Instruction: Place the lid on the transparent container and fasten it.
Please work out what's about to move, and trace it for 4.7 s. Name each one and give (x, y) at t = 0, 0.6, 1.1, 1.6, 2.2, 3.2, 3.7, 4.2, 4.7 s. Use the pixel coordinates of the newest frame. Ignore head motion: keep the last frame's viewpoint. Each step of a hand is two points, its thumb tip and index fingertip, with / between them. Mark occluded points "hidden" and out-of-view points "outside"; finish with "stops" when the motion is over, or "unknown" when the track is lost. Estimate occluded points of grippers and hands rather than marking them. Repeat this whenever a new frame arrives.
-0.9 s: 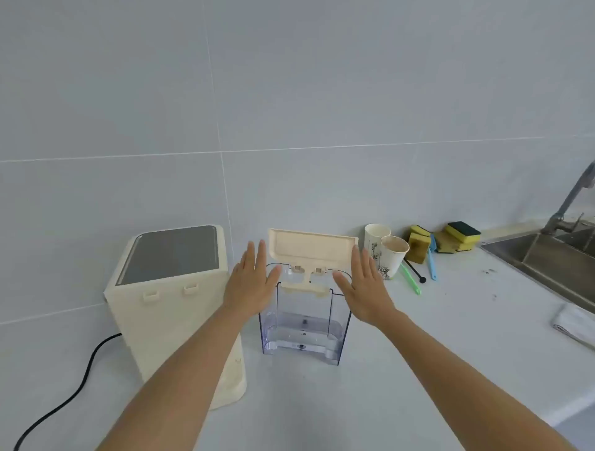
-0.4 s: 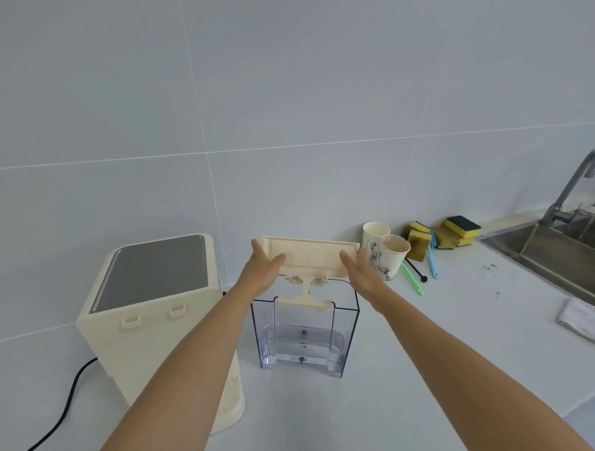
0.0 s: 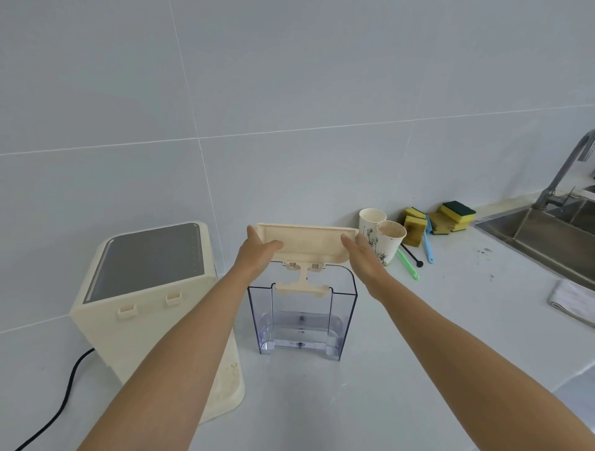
cream plastic lid: (306, 244) (304, 268) (303, 278) (302, 276) (308, 282) (315, 281) (319, 299) (306, 294) (314, 293)
transparent water container: (302, 314) (302, 314) (302, 314) (304, 319) (310, 329) (319, 367) (317, 370) (321, 345) (321, 348)
left hand: (281, 239)/(250, 223) (272, 282)/(248, 261) (270, 308)/(247, 280) (283, 279)/(243, 296) (286, 271)/(264, 268) (351, 312)/(321, 288) (335, 340)/(316, 335) (291, 315)/(290, 287) (286, 325)/(264, 276)
right hand: (343, 234)/(340, 232) (344, 277)/(346, 275) (347, 294)/(356, 280) (333, 258)/(340, 256) (332, 290)/(350, 297) (304, 269)/(301, 255) (297, 272)/(291, 276) (321, 279)/(324, 280) (337, 299)/(348, 260)

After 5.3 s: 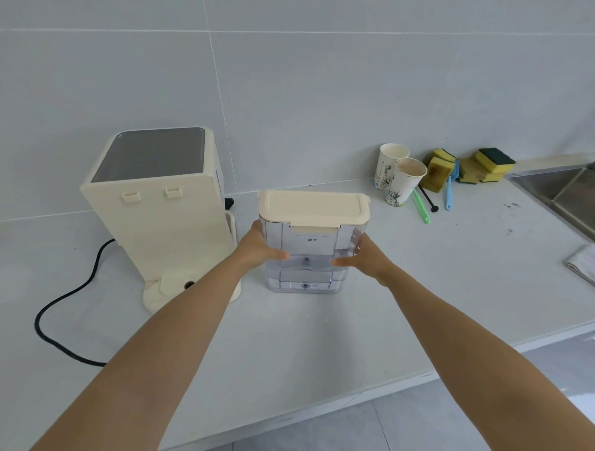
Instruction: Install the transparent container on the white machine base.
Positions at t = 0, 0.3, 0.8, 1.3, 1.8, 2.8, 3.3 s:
cream plastic lid: (314, 207) (314, 209) (277, 193) (152, 165) (151, 178) (162, 195) (163, 197)
transparent water container: (310, 255) (309, 256) (276, 249) (152, 234) (152, 246) (159, 253) (163, 256)
left hand: (290, 255)/(268, 223) (290, 256)/(269, 223) (246, 248)/(232, 215) (130, 238)/(117, 209) (125, 252)/(118, 215) (132, 259)/(127, 225) (136, 262)/(130, 233)
right hand: (328, 266)/(341, 238) (325, 263)/(338, 237) (294, 247)/(304, 220) (186, 230)/(199, 205) (184, 244)/(202, 212) (188, 255)/(202, 225) (186, 259)/(206, 229)

